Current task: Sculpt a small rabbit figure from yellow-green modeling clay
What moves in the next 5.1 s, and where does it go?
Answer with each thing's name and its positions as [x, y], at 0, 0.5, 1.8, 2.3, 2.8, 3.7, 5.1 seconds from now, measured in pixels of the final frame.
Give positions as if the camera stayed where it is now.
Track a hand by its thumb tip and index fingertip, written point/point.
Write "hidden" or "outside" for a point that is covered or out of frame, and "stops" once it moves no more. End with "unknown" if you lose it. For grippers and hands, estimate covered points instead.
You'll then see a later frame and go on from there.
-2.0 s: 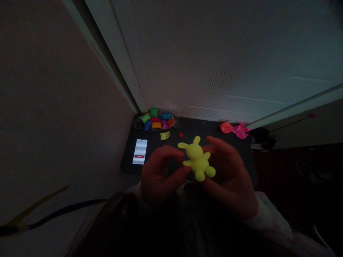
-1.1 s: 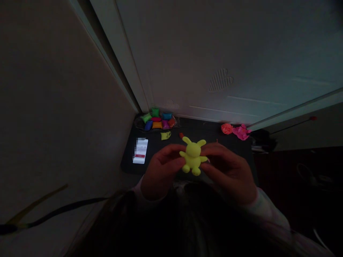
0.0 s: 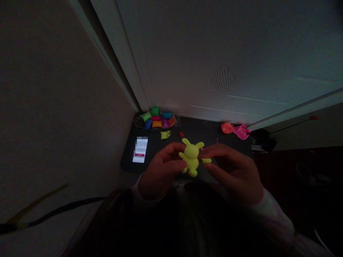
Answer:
yellow-green clay rabbit figure: [191, 158] [193, 156] [195, 149] [193, 150] [195, 150] [200, 155] [212, 159]
left hand: [189, 163]/[187, 151] [193, 162]/[190, 149] [200, 163]/[191, 145] [193, 157]/[188, 145] [196, 157]/[189, 145] [191, 159]/[193, 150] [202, 162]/[201, 150]
right hand: [205, 166]/[203, 160] [204, 166]/[200, 158] [202, 160]/[201, 151] [201, 161]/[199, 151] [200, 159]/[199, 152] [206, 164]/[205, 155] [218, 172]/[220, 159]

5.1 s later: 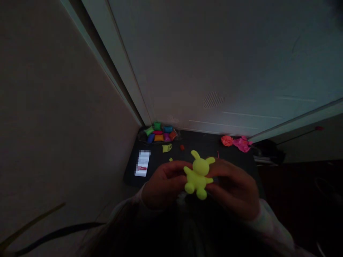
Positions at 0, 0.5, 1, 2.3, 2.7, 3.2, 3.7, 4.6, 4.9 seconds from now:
yellow-green clay rabbit figure: [198, 176] [196, 181] [196, 224] [188, 173] [184, 164] [189, 166] [179, 149] [185, 166] [184, 164]
left hand: [190, 179]/[190, 168] [190, 187]/[191, 172] [180, 217]/[193, 205] [180, 179]/[181, 164] [177, 169]/[178, 160] [181, 172]/[182, 162] [175, 154]/[175, 151] [179, 162]/[185, 159] [188, 165]/[187, 159]
right hand: [204, 188]/[203, 177] [208, 189]/[203, 177] [208, 221]/[201, 207] [202, 181]/[198, 169] [199, 173]/[197, 163] [198, 174]/[196, 166] [198, 153]/[197, 151] [190, 162]/[188, 159] [189, 164]/[188, 161]

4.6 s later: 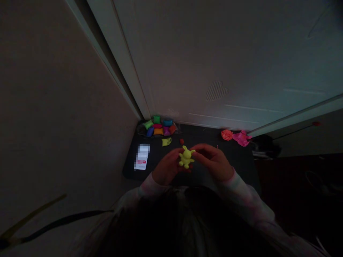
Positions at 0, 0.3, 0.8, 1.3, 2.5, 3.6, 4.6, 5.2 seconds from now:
yellow-green clay rabbit figure: [186, 158] [186, 156] [184, 160] [183, 160] [172, 155] [184, 150] [190, 145] [184, 149]
left hand: [181, 154]/[186, 151] [190, 157]/[189, 151] [194, 165]/[190, 157] [191, 165]/[189, 159] [171, 156]/[170, 147] [180, 151]/[180, 146] [175, 148]/[178, 146] [176, 161]/[179, 160]
right hand: [192, 155]/[189, 152] [191, 156]/[189, 153] [192, 153]/[189, 149] [188, 159]/[186, 158] [178, 154]/[178, 152] [187, 152]/[186, 150] [194, 146]/[194, 144] [185, 149]/[186, 149]

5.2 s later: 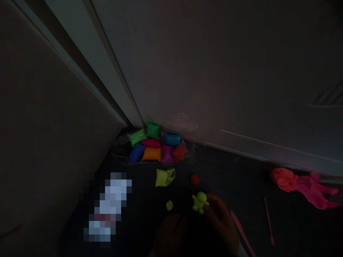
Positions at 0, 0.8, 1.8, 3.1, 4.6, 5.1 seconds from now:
yellow-green clay rabbit figure: [200, 203] [208, 199] [201, 200] [204, 198] [207, 193] [205, 194]
left hand: [180, 229]/[185, 219] [184, 229]/[189, 219] [182, 228]/[189, 226] [183, 225]/[188, 221] [184, 213]/[187, 212] [174, 208]/[179, 201]
right hand: [204, 206]/[204, 199] [213, 203]/[212, 192] [203, 205]/[200, 193] [206, 202]/[201, 188] [205, 197]/[211, 178] [203, 197]/[209, 178]

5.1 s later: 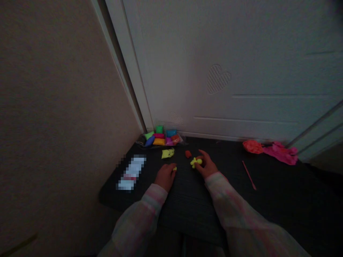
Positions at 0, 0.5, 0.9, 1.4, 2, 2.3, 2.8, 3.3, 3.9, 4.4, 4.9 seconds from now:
yellow-green clay rabbit figure: [196, 163] [194, 163] [189, 165] [188, 166] [185, 166] [185, 165] [184, 164] [185, 165] [186, 163] [191, 165] [192, 165]
left hand: [174, 172]/[178, 167] [179, 166]/[178, 168] [187, 171]/[184, 159] [187, 171]/[182, 157] [184, 170]/[181, 157] [185, 169]/[182, 157] [184, 169]/[181, 157] [185, 169]/[182, 158] [188, 167]/[185, 158] [194, 168]/[190, 157] [195, 168]/[193, 159]
right hand: [194, 163]/[197, 151] [192, 164]/[196, 151] [188, 167]/[191, 152] [188, 169]/[189, 155] [187, 167]/[187, 162] [189, 165]/[187, 161] [192, 162]/[189, 160] [189, 165]/[187, 160] [189, 163]/[188, 160] [193, 164]/[191, 161] [193, 165]/[190, 160]

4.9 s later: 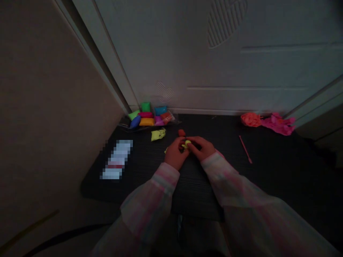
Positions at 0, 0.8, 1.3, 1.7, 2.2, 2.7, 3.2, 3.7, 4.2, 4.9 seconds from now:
left hand: [189, 149]/[187, 139] [189, 149]/[188, 141] [181, 145]/[182, 138] [185, 149]/[184, 137] [187, 150]/[185, 136] [188, 150]/[186, 138] [186, 145]/[188, 141] [187, 145]/[188, 142] [180, 145]/[185, 139] [169, 148]/[169, 147]
right hand: [188, 145]/[183, 139] [193, 139]/[189, 132] [194, 136]/[192, 134] [189, 142]/[189, 137] [187, 145]/[187, 136] [187, 145]/[187, 137] [190, 144]/[189, 141] [189, 144]/[188, 142] [192, 141]/[190, 137] [201, 138]/[198, 134]

